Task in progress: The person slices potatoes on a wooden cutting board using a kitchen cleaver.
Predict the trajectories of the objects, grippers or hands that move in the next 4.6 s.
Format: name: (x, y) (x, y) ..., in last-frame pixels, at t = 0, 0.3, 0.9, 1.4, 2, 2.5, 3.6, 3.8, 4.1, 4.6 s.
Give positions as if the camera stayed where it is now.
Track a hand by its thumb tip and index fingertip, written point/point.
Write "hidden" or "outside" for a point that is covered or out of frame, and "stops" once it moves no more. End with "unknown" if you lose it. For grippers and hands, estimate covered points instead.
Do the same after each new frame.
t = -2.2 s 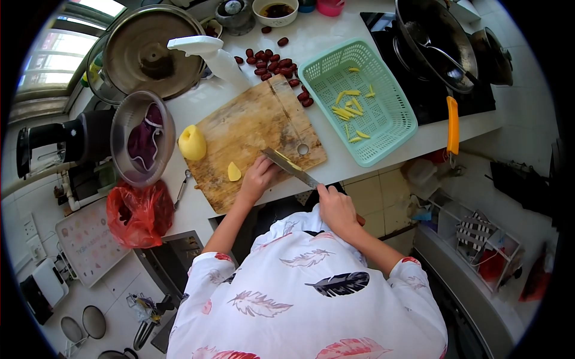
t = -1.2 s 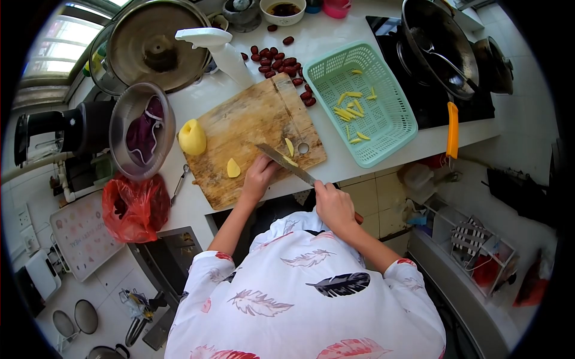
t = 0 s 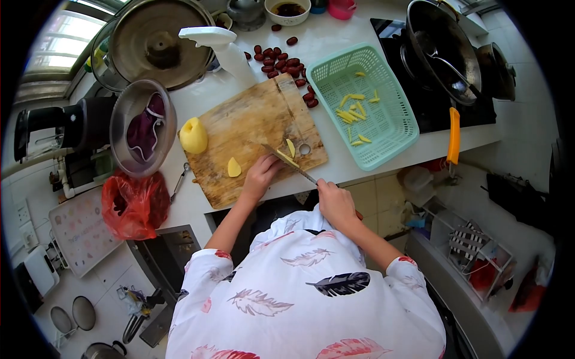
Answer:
steel cleaver: (293, 165) (286, 156) (288, 169) (283, 150) (305, 141) (317, 136) (277, 197) (280, 195) (288, 193) (335, 190)
bunch of potato strips: (286, 159) (281, 153) (282, 160) (280, 154) (278, 147) hidden (269, 164) (266, 162) (269, 154) (341, 170)
left hand: (276, 170)/(280, 162) (276, 170)/(281, 161) (273, 166)/(273, 161) (277, 166)/(278, 160) (280, 158)/(279, 146) (284, 155)/(285, 148) (261, 180)/(264, 172) (256, 169)/(259, 162) (263, 160)/(267, 151) (339, 170)/(344, 166)
right hand: (321, 192)/(321, 188) (315, 184)/(315, 181) (317, 196)/(318, 192) (306, 172)/(309, 169) (323, 171)/(327, 174) (327, 168)/(330, 174) (318, 197)/(307, 189) (320, 198)/(310, 189) (327, 198)/(318, 189) (372, 201)/(368, 191)

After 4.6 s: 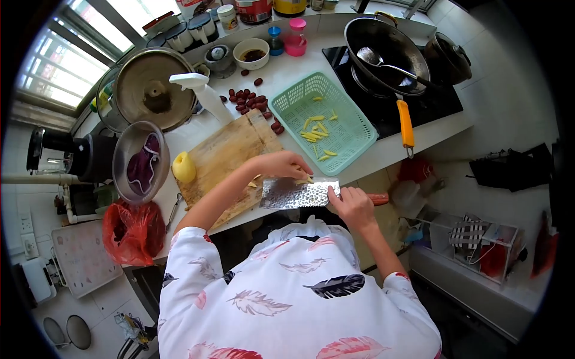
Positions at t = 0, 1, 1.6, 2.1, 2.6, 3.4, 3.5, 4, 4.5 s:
steel cleaver: (304, 194) (337, 148) (288, 140) (284, 155) (274, 160) (268, 161) (271, 160) (276, 164) (282, 167)
bunch of potato strips: (307, 177) (295, 131) (276, 166) (260, 180) (254, 176) (253, 177) (252, 177) (256, 183) (267, 184)
left hand: (304, 177)/(310, 174) (302, 116)/(303, 107) (279, 173)/(271, 166) (258, 186)/(256, 182) (247, 169)/(246, 164) (245, 171)/(244, 162) (245, 172)/(242, 163) (248, 191)/(245, 187) (266, 191)/(264, 185)
right hand: (340, 199)/(333, 189) (359, 177)/(361, 169) (304, 168)/(308, 172) (304, 178)/(308, 179) (296, 179)/(299, 178) (291, 180)/(293, 177) (294, 179)/(295, 177) (298, 182)/(300, 180) (305, 185)/(306, 182)

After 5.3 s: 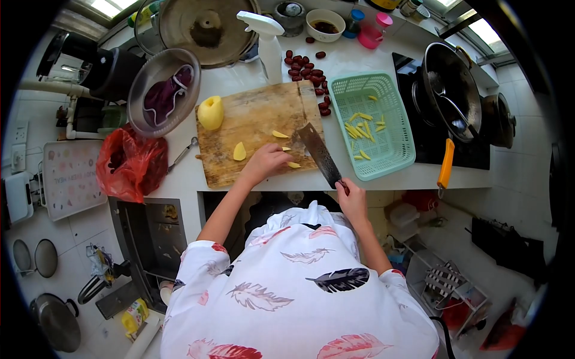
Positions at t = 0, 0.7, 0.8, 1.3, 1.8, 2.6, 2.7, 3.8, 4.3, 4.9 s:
steel cleaver: (321, 157) (315, 156) (318, 154) (392, 139) (374, 131) (393, 143) (392, 144) (366, 133) (283, 139) (261, 145)
small potato wedge: (239, 152) (239, 152) (239, 152) (239, 152) (239, 152) (239, 152) (239, 152) hidden (247, 152) (257, 151)
bunch of potato strips: (291, 163) (286, 155) (279, 138) (362, 126) stops
left hand: (284, 166)/(289, 159) (281, 160)/(281, 153) (278, 145)/(275, 138) (348, 114)/(349, 93) (280, 154)/(282, 141) (357, 122)/(361, 115) (338, 128)/(341, 121) (261, 133)/(260, 125) (250, 157)/(244, 152) (254, 165)/(255, 156)
right hand: (338, 184)/(340, 181) (335, 184)/(336, 181) (336, 185)/(336, 182) (386, 175)/(383, 181) (381, 162)/(383, 161) (395, 175)/(395, 176) (394, 177)/(394, 177) (370, 171)/(371, 167) (304, 170)/(306, 166) (289, 169)/(287, 164)

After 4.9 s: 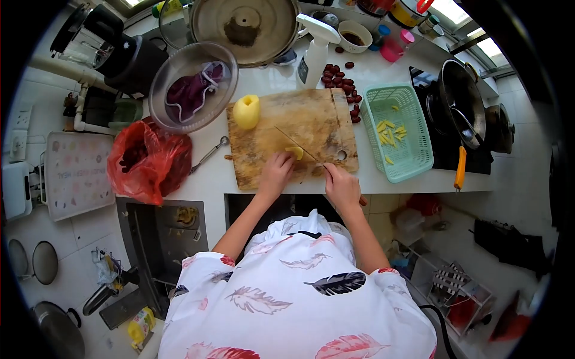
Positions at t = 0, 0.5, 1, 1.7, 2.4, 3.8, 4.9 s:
steel cleaver: (301, 147) (297, 152) (299, 152) (300, 157) (300, 155) (303, 160) (304, 162)
right hand: (328, 172)/(326, 167) (328, 166)/(329, 165) (331, 167)/(331, 166) (334, 174)/(331, 170) (334, 174)/(332, 170) (335, 180)/(333, 174) (333, 183)/(334, 178)

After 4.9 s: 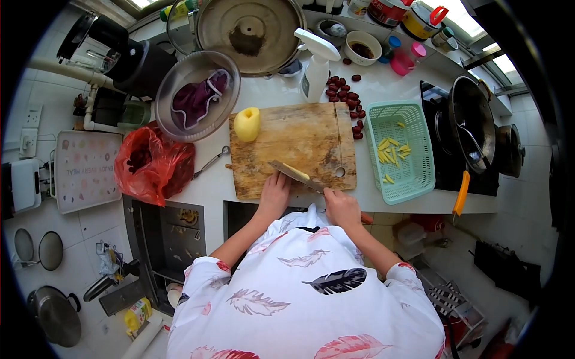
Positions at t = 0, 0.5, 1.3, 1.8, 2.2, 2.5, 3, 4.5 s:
steel cleaver: (300, 178) (296, 174) (297, 180) (298, 178) (297, 176) (314, 173) (369, 185) (342, 151)
small potato wedge: (296, 171) (294, 171) (295, 174) (296, 174) (296, 173) (314, 169) (373, 171) hidden
left hand: (287, 191)/(289, 177) (286, 191)/(290, 176) (285, 193)/(288, 179) (285, 193)/(288, 177) (285, 191)/(288, 175) (286, 179)/(289, 172) (301, 151)/(301, 145) (259, 129)/(246, 109)
right hand: (328, 201)/(329, 196) (325, 197)/(324, 192) (327, 202)/(327, 200) (327, 201)/(326, 197) (326, 200)/(325, 194) (340, 200)/(340, 194) (390, 214)/(395, 205) (362, 185)/(363, 179)

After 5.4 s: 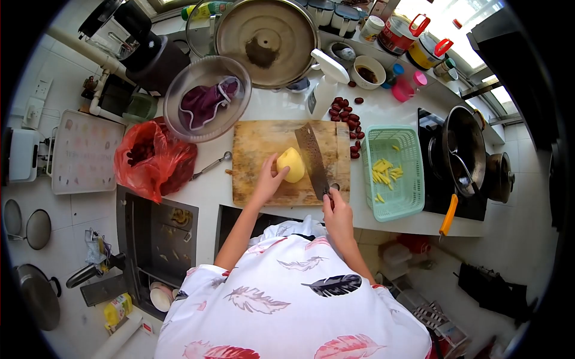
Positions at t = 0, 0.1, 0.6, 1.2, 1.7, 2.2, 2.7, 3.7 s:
left hand: (286, 167)/(279, 154) (290, 172)/(279, 156) (301, 184)/(288, 156) (299, 176)/(289, 157) unknown

